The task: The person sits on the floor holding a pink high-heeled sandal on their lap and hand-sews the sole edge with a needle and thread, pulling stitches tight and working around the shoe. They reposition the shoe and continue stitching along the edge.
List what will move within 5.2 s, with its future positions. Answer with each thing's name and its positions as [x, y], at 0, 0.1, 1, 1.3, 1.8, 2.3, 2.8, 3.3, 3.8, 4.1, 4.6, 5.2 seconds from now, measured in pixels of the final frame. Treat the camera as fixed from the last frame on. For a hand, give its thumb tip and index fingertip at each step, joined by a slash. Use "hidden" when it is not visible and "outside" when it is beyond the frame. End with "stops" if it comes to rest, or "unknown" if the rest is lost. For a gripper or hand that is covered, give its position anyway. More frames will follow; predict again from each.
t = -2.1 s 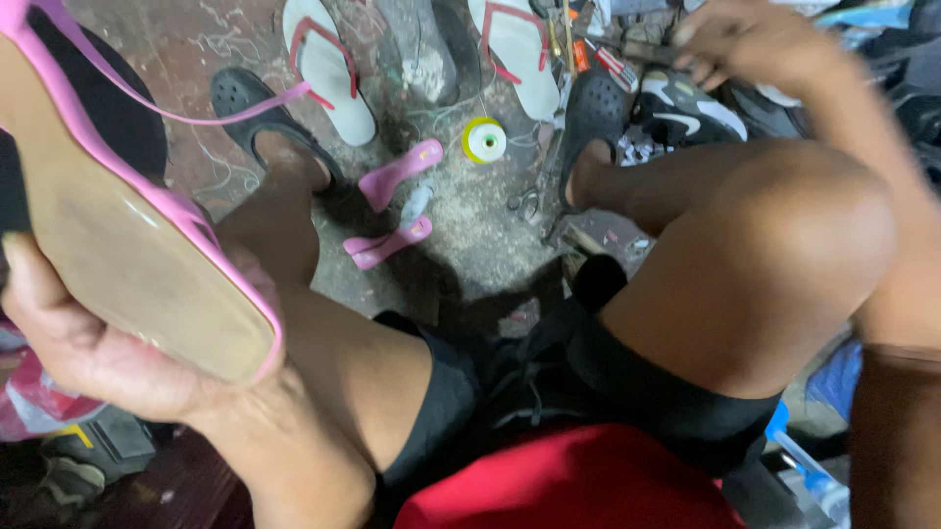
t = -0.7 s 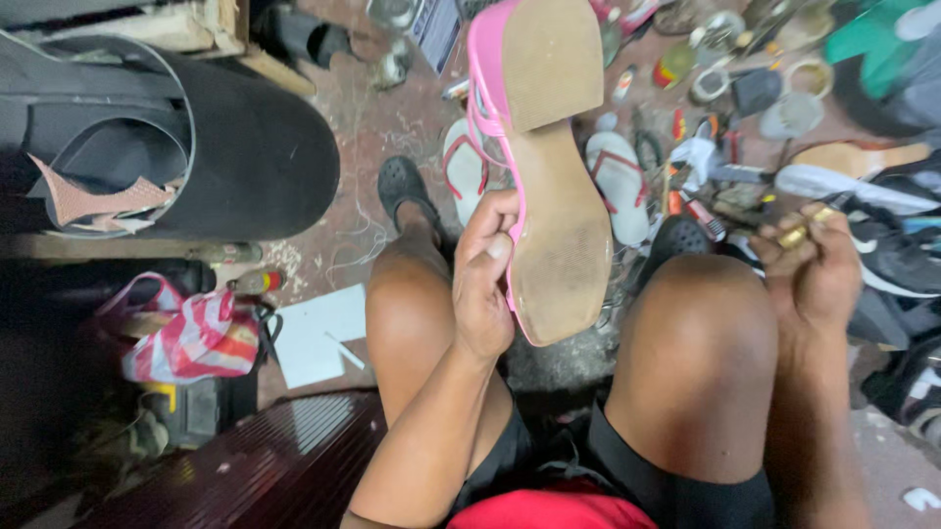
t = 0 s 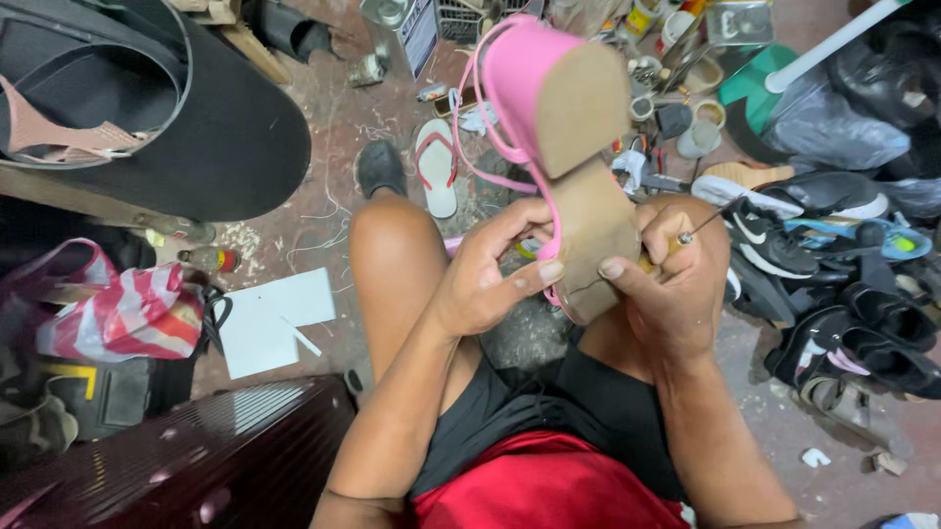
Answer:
pink high-heeled sandal: [570, 176] [542, 193] [450, 208] [467, 205] [457, 235] [451, 267] [465, 290] [552, 330] [551, 323] [550, 322] [556, 318] [556, 308]
yellow-handled sewing awl: [676, 242] [664, 249] [624, 312] [584, 313] [578, 335] [573, 357] [532, 354] [581, 400] [582, 391] [575, 385] hidden hidden
left hand: [554, 272]/[559, 225] [532, 287]/[547, 242] [492, 286]/[474, 247] [507, 284]/[492, 249] [504, 319]/[486, 284] [502, 349]/[474, 317] [515, 374]/[492, 340] [556, 420]/[556, 388] [570, 412]/[561, 372] [568, 408]/[551, 375] [561, 399]/[548, 374] [561, 399]/[547, 368]
right hand: [606, 269]/[660, 254] [599, 277]/[647, 264] [566, 295]/[613, 312] [546, 292]/[577, 305] [607, 325]/[591, 318] [550, 350]/[528, 327] [570, 377]/[539, 346] [620, 409]/[589, 394] [617, 398]/[585, 386] [604, 393]/[580, 379] [595, 392]/[576, 374] [592, 394]/[584, 385]

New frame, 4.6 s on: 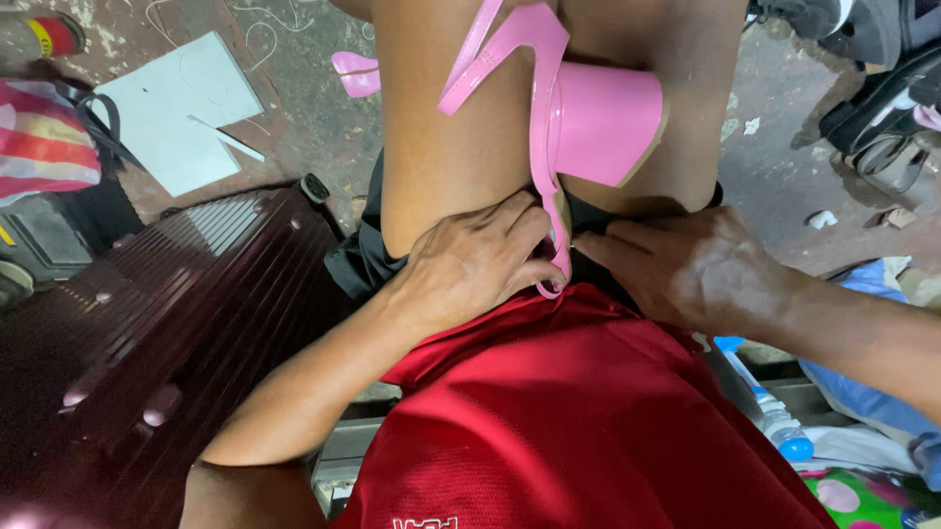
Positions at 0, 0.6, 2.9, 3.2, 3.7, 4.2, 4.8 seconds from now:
pink high-heeled sandal: [562, 150] [562, 141] outside outside outside outside outside
left hand: [560, 278]/[544, 239] [560, 286]/[542, 243] outside outside outside outside outside
right hand: [609, 260]/[585, 239] [603, 261]/[594, 252] outside outside outside outside outside

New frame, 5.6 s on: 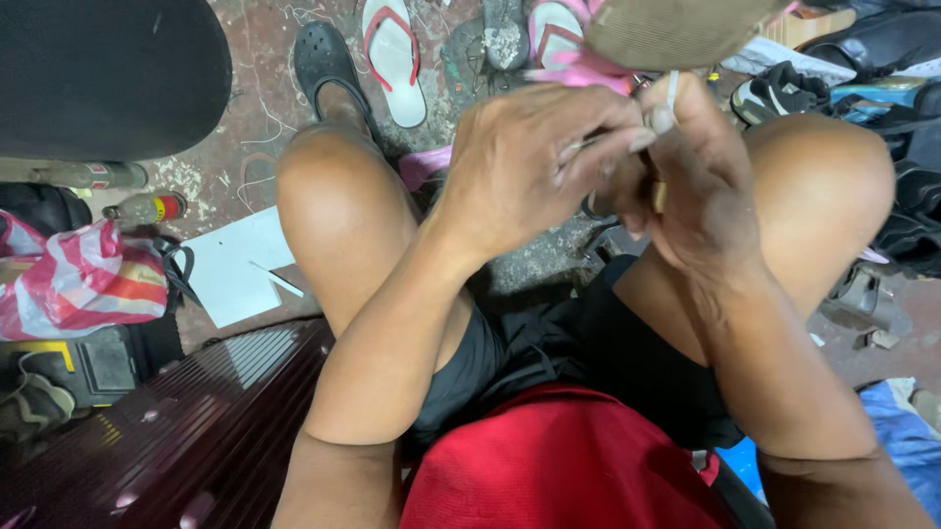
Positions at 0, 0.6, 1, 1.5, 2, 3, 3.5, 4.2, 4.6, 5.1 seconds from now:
pink high-heeled sandal: [662, 32] [863, 47] [844, 31] [598, 54] [562, 62] [417, 92] [528, 303] [542, 309] [541, 309] [540, 300]
yellow-handled sewing awl: [660, 188] [795, 158] [867, 142] [630, 178] [590, 172] [539, 176] [573, 371] stops
length of white thread: [659, 112] [452, 177] [442, 218] [566, 173] [528, 187] [519, 313] [515, 364] [541, 377] [546, 377] [552, 373]
left hand: [637, 138]/[633, 114] outside [65, 264]/[75, 260] [536, 193]/[531, 189] [491, 200]/[500, 188] [240, 454]/[264, 427] [497, 367]/[515, 350] [524, 385]/[538, 367] stops
right hand: [653, 123]/[651, 121] [920, 81]/[907, 122] [880, 74]/[853, 74] [584, 193]/[586, 160] [552, 191]/[555, 161] [498, 151]/[491, 178] [602, 377]/[589, 361] [599, 386]/[576, 372] [599, 384]/[587, 371] [596, 380]/[616, 369]

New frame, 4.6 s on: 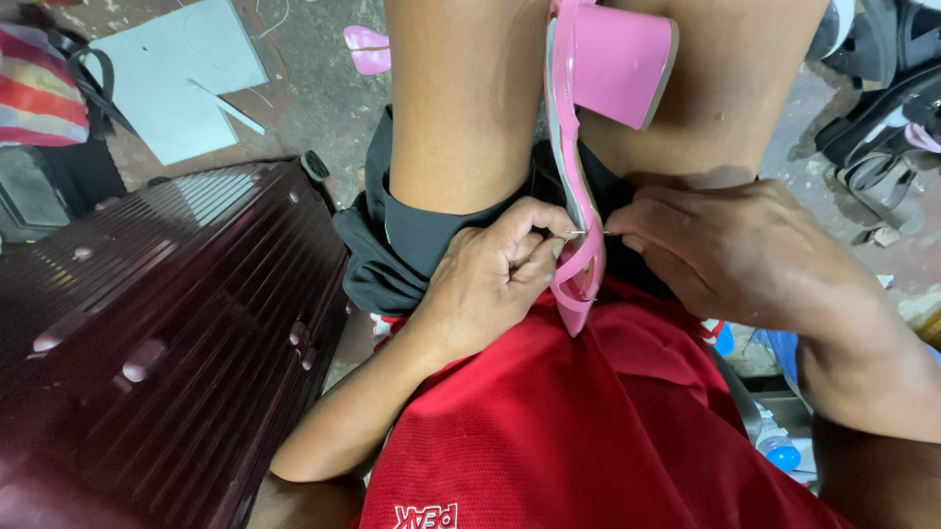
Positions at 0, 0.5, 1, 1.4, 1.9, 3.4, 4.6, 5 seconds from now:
pink high-heeled sandal: [579, 147] [577, 136] [568, 125] [564, 126] [558, 123] [578, 128] [574, 119] [580, 118]
yellow-handled sewing awl: [606, 234] [611, 229] [736, 188] [835, 132] [632, 188] [602, 220] hidden [597, 220]
length of white thread: [570, 237] [579, 232] [649, 214] [670, 188] [604, 209] [601, 231] hidden [504, 228]
left hand: [548, 254]/[556, 228] [545, 246]/[557, 230] [541, 243]/[551, 232] [544, 236]/[544, 230] [601, 257]/[567, 224] [575, 267]/[584, 214] [556, 240]/[559, 200] [461, 231]/[450, 238]
right hand: [639, 249]/[628, 232] [633, 244]/[662, 232] [758, 198]/[812, 182] [839, 133]/[822, 112] [674, 220]/[652, 183] [656, 247]/[611, 210] [613, 229]/[619, 222] [625, 231]/[603, 211]

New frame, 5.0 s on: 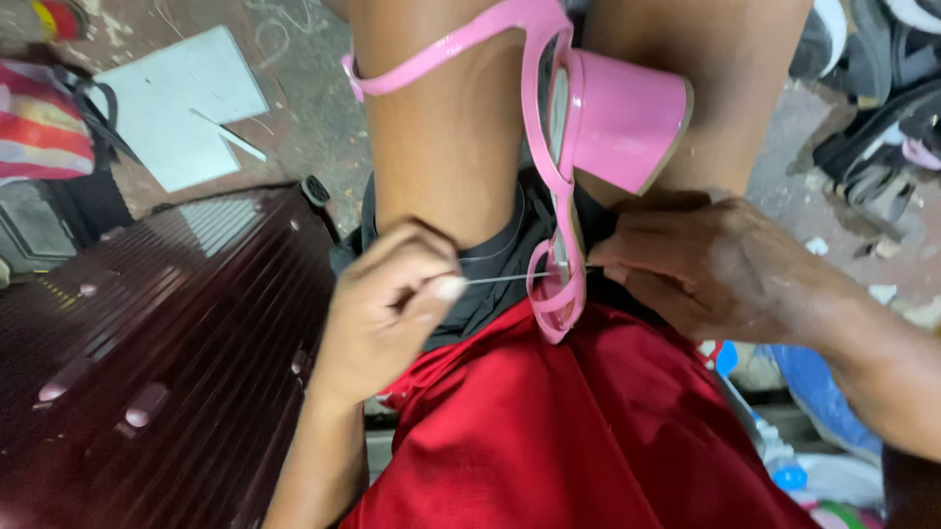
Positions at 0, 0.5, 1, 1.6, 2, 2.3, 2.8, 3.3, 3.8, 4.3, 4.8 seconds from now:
pink high-heeled sandal: [573, 169] [559, 172] [554, 172] [552, 162] [549, 153] [549, 159] [545, 157] [550, 145] [552, 137] [552, 162] [558, 170]
yellow-handled sewing awl: [593, 267] [585, 270] [579, 265] [666, 227] [641, 262] [635, 267] [626, 275] [617, 283] hidden hidden hidden
length of white thread: [500, 279] [553, 275] [553, 274] [617, 243] [624, 248] [602, 251] [618, 295] [580, 291] [691, 210] [621, 269] [609, 270]
left hand: [457, 285]/[448, 288] [534, 268]/[546, 246] [537, 271]/[544, 255] [527, 266]/[535, 243] [633, 290]/[636, 253] [567, 264]/[578, 243] [570, 290]/[611, 209] [599, 322]/[630, 171] [620, 322]/[627, 154] [499, 273]/[519, 227] [528, 275]/[531, 239]
right hand: [621, 278]/[598, 260] [620, 281]/[600, 266] [613, 281]/[616, 276] [651, 244]/[728, 237] [655, 274]/[708, 264] [593, 305]/[605, 267] [657, 325]/[666, 326] [593, 283]/[605, 272] [764, 231]/[780, 188] [640, 298]/[635, 234] [559, 307]/[596, 229]

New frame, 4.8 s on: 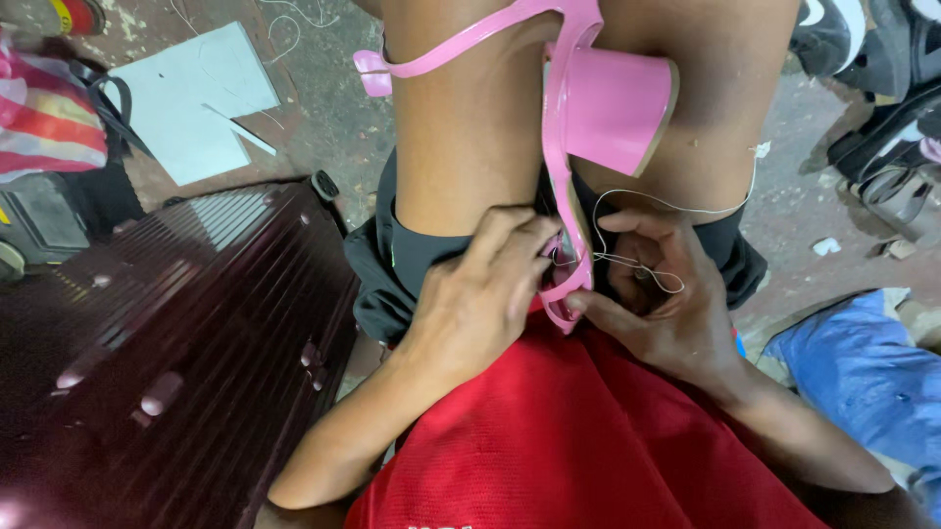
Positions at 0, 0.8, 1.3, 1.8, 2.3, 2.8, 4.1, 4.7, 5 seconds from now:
pink high-heeled sandal: [573, 162] [566, 153] [559, 158] [564, 155] [556, 153] [569, 150] [574, 140] [581, 143] [585, 140]
yellow-handled sewing awl: hidden [618, 260] [637, 244] [659, 226] [684, 205] [743, 220] [593, 237] [595, 236] [588, 231]
length of white thread: [625, 262] [453, 240] [612, 246] [622, 252] [623, 248] [644, 225] [615, 204] stops
left hand: [542, 267]/[545, 230] [357, 214]/[326, 250] [555, 256]/[524, 258] [519, 271]/[529, 250] [558, 262]/[515, 258] [593, 287]/[548, 228] [599, 288]/[570, 216] [571, 272]/[559, 206] [571, 264]/[553, 203]
right hand: [572, 300]/[611, 221] [560, 286]/[581, 214] [613, 318]/[643, 184] [670, 273]/[672, 268] [669, 227]/[681, 261] [746, 190]/[709, 224] [647, 265]/[612, 225] [648, 260]/[607, 227] [640, 257]/[598, 220]

